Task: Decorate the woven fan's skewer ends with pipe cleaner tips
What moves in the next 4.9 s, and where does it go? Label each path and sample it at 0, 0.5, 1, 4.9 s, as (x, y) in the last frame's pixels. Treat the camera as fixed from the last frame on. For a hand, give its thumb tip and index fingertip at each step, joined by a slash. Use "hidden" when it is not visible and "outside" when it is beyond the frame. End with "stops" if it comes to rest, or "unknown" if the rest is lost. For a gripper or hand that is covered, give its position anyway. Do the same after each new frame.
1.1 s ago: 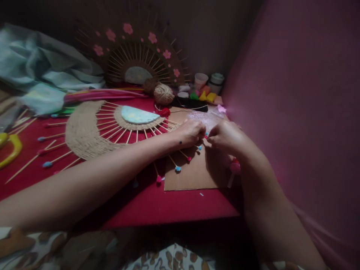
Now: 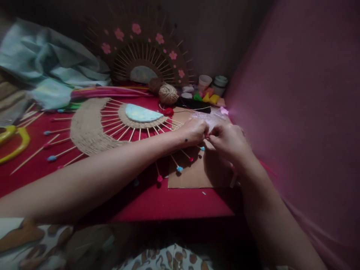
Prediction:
woven fan with pink and blue tips: (136, 126) (133, 125) (135, 128) (140, 135)
scissors with red and yellow handles: (14, 141) (14, 141) (14, 141) (180, 132)
pink pipe cleaner: (264, 166) (211, 133) (210, 136) (247, 135)
left hand: (202, 137)/(205, 139) (205, 132)/(205, 134) (205, 137)/(204, 139) (171, 128)/(166, 131)

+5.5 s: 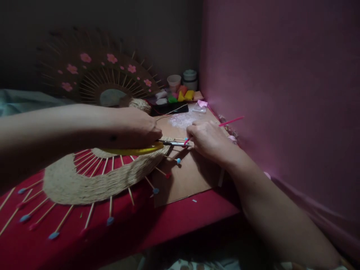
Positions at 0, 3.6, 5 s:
scissors with red and yellow handles: (155, 146) outside outside
pink pipe cleaner: (225, 123) (227, 125) outside
right hand: (193, 135)/(190, 140) (179, 138)/(174, 138) (148, 142)/(128, 140)

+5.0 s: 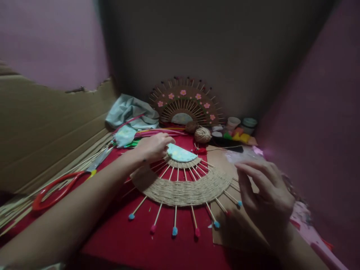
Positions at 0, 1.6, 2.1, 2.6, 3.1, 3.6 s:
woven fan with pink and blue tips: (180, 173) (221, 55) (222, 73) (224, 94) (225, 108) (211, 108)
loose wooden skewer: hidden (116, 201) (119, 198) (123, 196) (126, 194) (100, 170)
left hand: (169, 147)/(174, 145) (183, 46)/(193, 42) unknown
right hand: (240, 174)/(235, 168) (271, 153)/(267, 151) (213, 172)/(211, 148) (217, 128)/(216, 127) (225, 139)/(224, 138) (224, 140)/(223, 137)

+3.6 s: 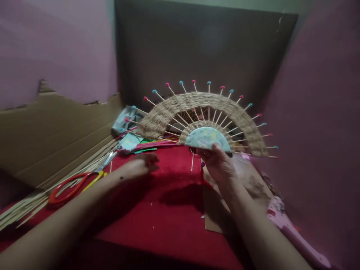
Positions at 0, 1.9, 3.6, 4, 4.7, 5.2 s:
woven fan with pink and blue tips: (202, 120) (206, 139) (198, 126) (191, 125) (190, 126) (171, 113)
right hand: (212, 143)/(212, 142) (222, 139)/(216, 135) (214, 143)/(208, 139) (196, 152)/(196, 148) (192, 156)/(189, 154) (179, 169)/(176, 164)

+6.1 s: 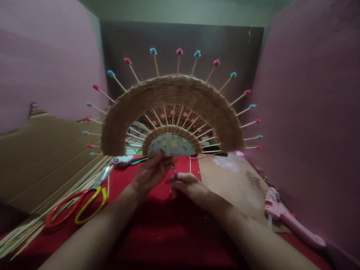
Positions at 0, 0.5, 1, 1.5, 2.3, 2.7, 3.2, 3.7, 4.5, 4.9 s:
woven fan with pink and blue tips: (172, 118) (158, 121) (160, 120) (161, 120) (163, 122) (161, 121) (160, 122) (163, 123) (164, 125) (165, 125)
left hand: (164, 151)/(167, 153) (152, 148)/(153, 148) (151, 148)/(153, 148) (153, 150)/(155, 149) (158, 150)/(159, 151) (158, 150)/(158, 150) (159, 150)/(160, 152) (160, 152)/(162, 150) stops
right hand: (170, 183)/(165, 182) (164, 211)/(160, 220) (175, 198)/(167, 198) (176, 185)/(170, 184) (174, 191)/(168, 189) (174, 191)/(168, 190) (206, 121)/(203, 120) (210, 90)/(212, 89) (217, 93)/(214, 98) (226, 82)/(220, 85)

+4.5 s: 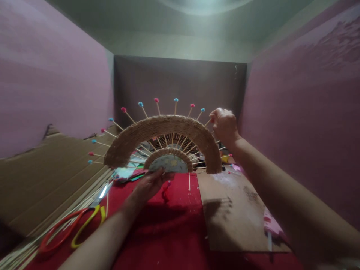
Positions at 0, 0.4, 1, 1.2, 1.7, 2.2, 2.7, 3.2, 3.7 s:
right hand: (213, 115)/(210, 119) (220, 107)/(215, 109) (199, 110)/(198, 110) (200, 109)/(198, 111) (202, 109)/(201, 114) (212, 109)/(209, 111) (179, 190)/(173, 192) (185, 186)/(182, 190) (224, 140)/(226, 136)

